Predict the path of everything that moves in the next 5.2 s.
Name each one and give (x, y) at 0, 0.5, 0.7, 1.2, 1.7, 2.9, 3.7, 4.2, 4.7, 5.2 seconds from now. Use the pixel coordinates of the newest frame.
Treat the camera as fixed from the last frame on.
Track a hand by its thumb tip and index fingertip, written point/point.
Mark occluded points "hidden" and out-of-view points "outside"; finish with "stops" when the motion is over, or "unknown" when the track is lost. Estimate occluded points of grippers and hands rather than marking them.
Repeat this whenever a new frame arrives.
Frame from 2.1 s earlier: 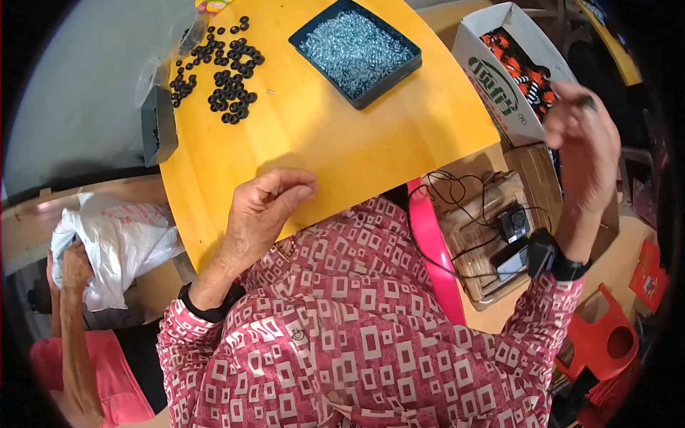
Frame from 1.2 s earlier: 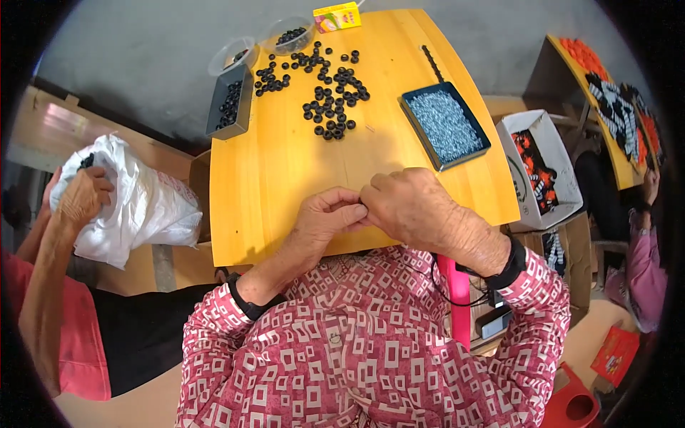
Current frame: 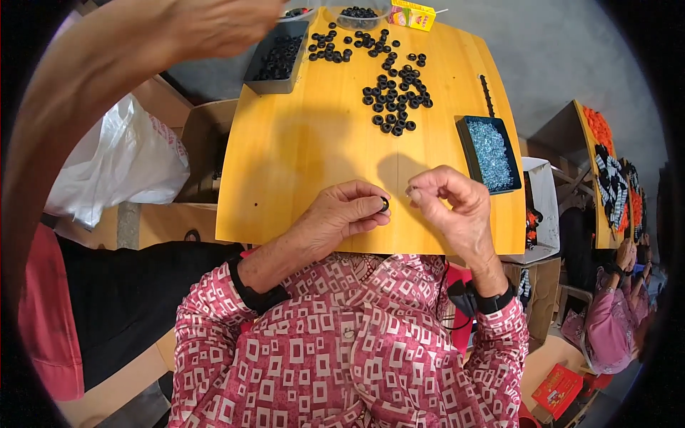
black round plastic cap: (383, 203) (389, 212) (392, 215) (390, 214) (389, 210) (395, 206) (379, 184) (385, 215) (382, 221) (382, 224)
small clear blue plastic pin: (410, 190) (398, 207) (397, 210) (396, 216) (396, 221) (405, 212) (395, 203) (394, 210) (393, 217) hidden
left hand: (375, 200)/(383, 197) (379, 208)/(387, 201) (380, 212)/(387, 205) (382, 214)/(390, 207) (378, 208)/(388, 203) (385, 203)/(396, 197) (378, 183)/(386, 180) (384, 201)/(393, 205) (390, 210)/(392, 216) (391, 212)/(390, 219)
right hand: (413, 194)/(415, 190) (402, 214)/(403, 208) (399, 218)/(399, 210) (401, 224)/(402, 213) (402, 226)/(404, 211) (408, 220)/(411, 206) (414, 200)/(412, 181) (397, 220)/(398, 182) (399, 224)/(400, 213) (394, 224)/(398, 208)

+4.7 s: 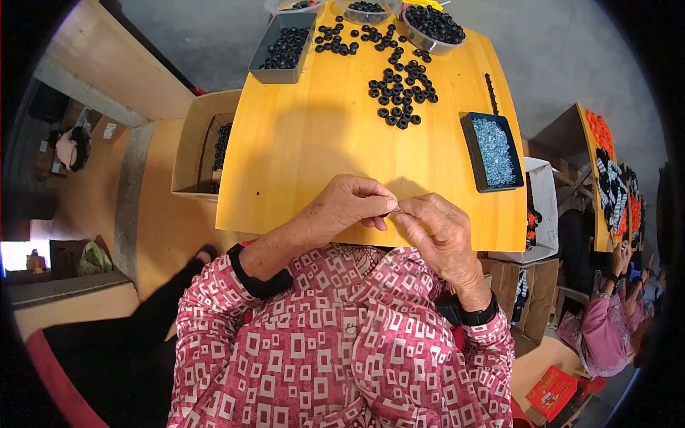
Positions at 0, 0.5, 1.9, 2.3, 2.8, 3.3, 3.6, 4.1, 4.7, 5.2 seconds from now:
black round plastic cap: (385, 214) (385, 217) hidden hidden hidden (382, 219) (383, 215) (390, 213) (396, 207) (397, 207)
small clear blue plastic pin: (397, 211) hidden hidden hidden hidden hidden (399, 207) (405, 205) (411, 211) (406, 213)
left hand: (394, 203)/(395, 210) (395, 205)/(393, 213) (391, 211)/(391, 216) (391, 209)/(390, 215) (391, 206)/(389, 212) (393, 207)/(393, 213) (393, 203)/(393, 207) (391, 203)/(397, 202) stops
right hand: (402, 218)/(404, 206) (398, 218)/(402, 201) (397, 221)/(408, 219) (398, 219)/(409, 222) (399, 219)/(410, 225) (396, 218)/(398, 193) (403, 211)/(409, 194) (413, 210)/(416, 203) (419, 218)/(424, 210) (412, 217)/(419, 212)

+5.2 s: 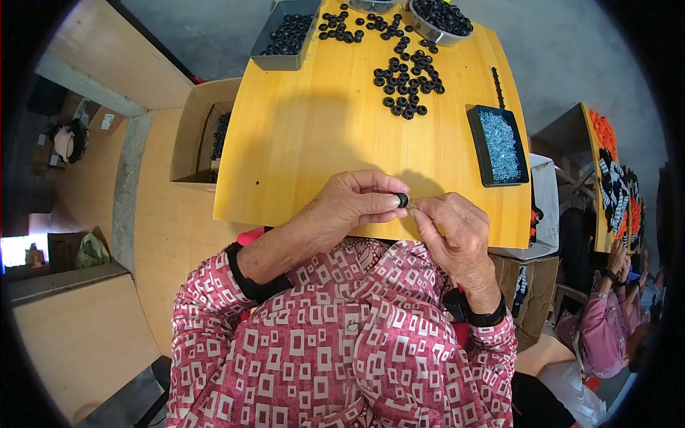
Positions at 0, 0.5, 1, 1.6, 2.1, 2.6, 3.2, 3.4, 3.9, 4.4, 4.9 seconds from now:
black round plastic cap: (401, 200) (401, 200) (395, 197) (365, 170) (348, 164) (336, 158) (333, 151) (330, 151) (332, 153) (336, 155) (338, 159)
small black plastic bead: hidden hidden hidden hidden hidden hidden hidden (392, 54) (408, 64) (407, 59) hidden
left hand: (394, 199)/(403, 190) (393, 198)/(400, 190) (387, 192)/(394, 185) (355, 165)/(365, 159) (337, 157)/(349, 152) (325, 151)/(337, 147) (320, 145)/(332, 141) (318, 146)/(330, 142) (321, 149)/(333, 144) (325, 151)/(337, 147) (329, 154)/(340, 151)
right hand: (417, 212)/(424, 206) (409, 210)/(417, 204) (404, 215)/(408, 205) (515, 73)/(507, 67) (432, 99)/(441, 79) (418, 71)/(422, 58) (414, 43)/(414, 35) (398, 52)/(398, 46) (410, 66)/(405, 59) (411, 67)/(407, 58) (411, 57)/(410, 48)

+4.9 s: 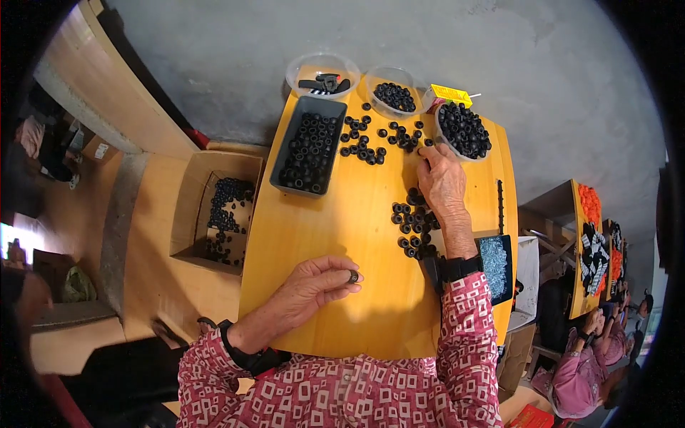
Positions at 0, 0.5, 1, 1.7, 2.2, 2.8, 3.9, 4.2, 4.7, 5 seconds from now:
black round plastic cap: (352, 276) (356, 278) (358, 283) (359, 273) (354, 258) (397, 311) (401, 316) (403, 318) (406, 319) (406, 323)
small black plastic cone tip: hidden hidden hidden hidden (385, 233) (410, 310) (407, 325) (424, 318) (417, 328) (412, 328)
left hand: (345, 272)/(354, 267) (349, 274)/(358, 270) (350, 279)/(359, 273) (351, 268)/(360, 263) (344, 257)/(353, 244) (385, 309)/(398, 297) (390, 311)/(401, 307) (395, 314)/(405, 307) (398, 317)/(408, 308) (400, 321)/(408, 310)
right hand: (424, 163)/(424, 152) (362, 171)/(367, 145) (360, 123)/(360, 119) (376, 124)/(380, 120) (387, 240)/(394, 233) (410, 318)/(413, 309) (407, 333)/(412, 322) (423, 325)/(428, 318) (414, 334)/(421, 325) (411, 333)/(417, 326)

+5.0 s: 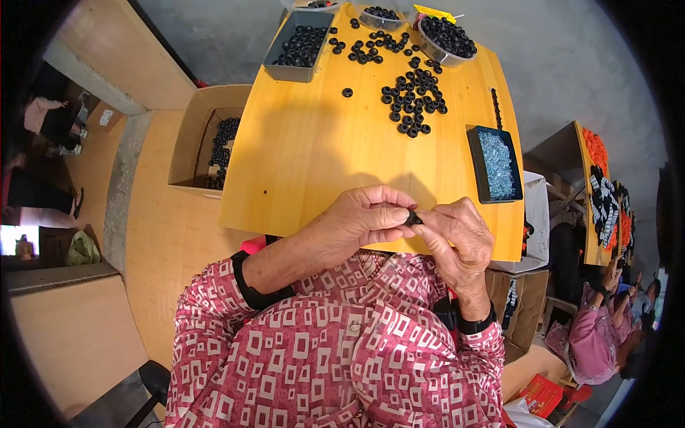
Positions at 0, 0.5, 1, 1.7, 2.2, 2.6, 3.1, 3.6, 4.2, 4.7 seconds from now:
black round plastic cap: (410, 217) (410, 224) (408, 228) (409, 231) stops
small black plastic cone tip: (417, 220) (418, 226) (416, 229) (415, 232) (428, 231) (420, 234) stops
left hand: (403, 210)/(411, 204) (404, 225)/(412, 211) (404, 233)/(410, 220) (404, 235)/(409, 223) (405, 233)/(411, 220) (407, 231)/(411, 223) (406, 242)/(413, 226) (407, 243)/(414, 227) (407, 238)/(415, 224) (407, 236)/(415, 223)
right hand: (418, 228)/(424, 215) (421, 233)/(425, 219) (421, 240)/(427, 221) (421, 241)/(421, 227) (429, 237)/(433, 226) (421, 241)/(425, 228) (421, 244)/(429, 228) (421, 246)/(429, 234) (426, 242)/(427, 228) (427, 247)/(432, 233)

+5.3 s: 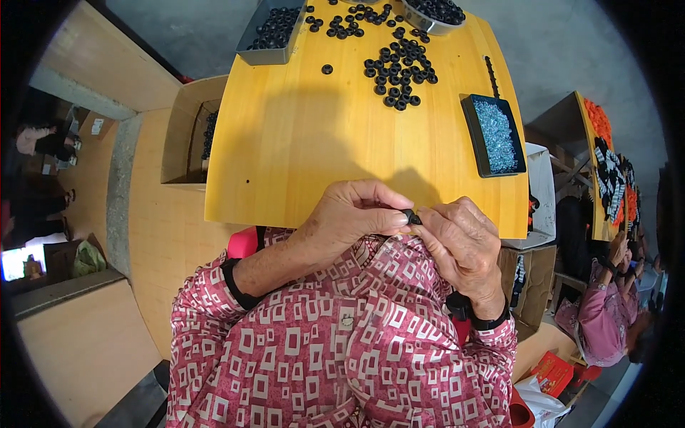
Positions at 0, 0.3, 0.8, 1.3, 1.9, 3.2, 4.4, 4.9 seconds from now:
black round plastic cap: (408, 216) (405, 218) (405, 208) (411, 202) (409, 208) (417, 209) (410, 221) (415, 229)
small black plastic cone tip: (415, 219) (413, 216) (411, 210) (417, 200) (412, 208) (423, 206) (414, 219) (419, 225)
left hand: (399, 220)/(407, 205) (395, 223)/(401, 208) (397, 207)/(402, 199) (403, 202)/(407, 186) (407, 207)/(408, 209) (409, 202)/(416, 206) (405, 222)/(408, 214) (407, 229)/(414, 209)
right hand: (421, 230)/(427, 214) (426, 241)/(422, 218) (412, 222)/(416, 206) (408, 208)/(425, 189) (413, 219)/(423, 203) (413, 215)/(431, 201) (403, 231)/(422, 213) (405, 235)/(429, 226)

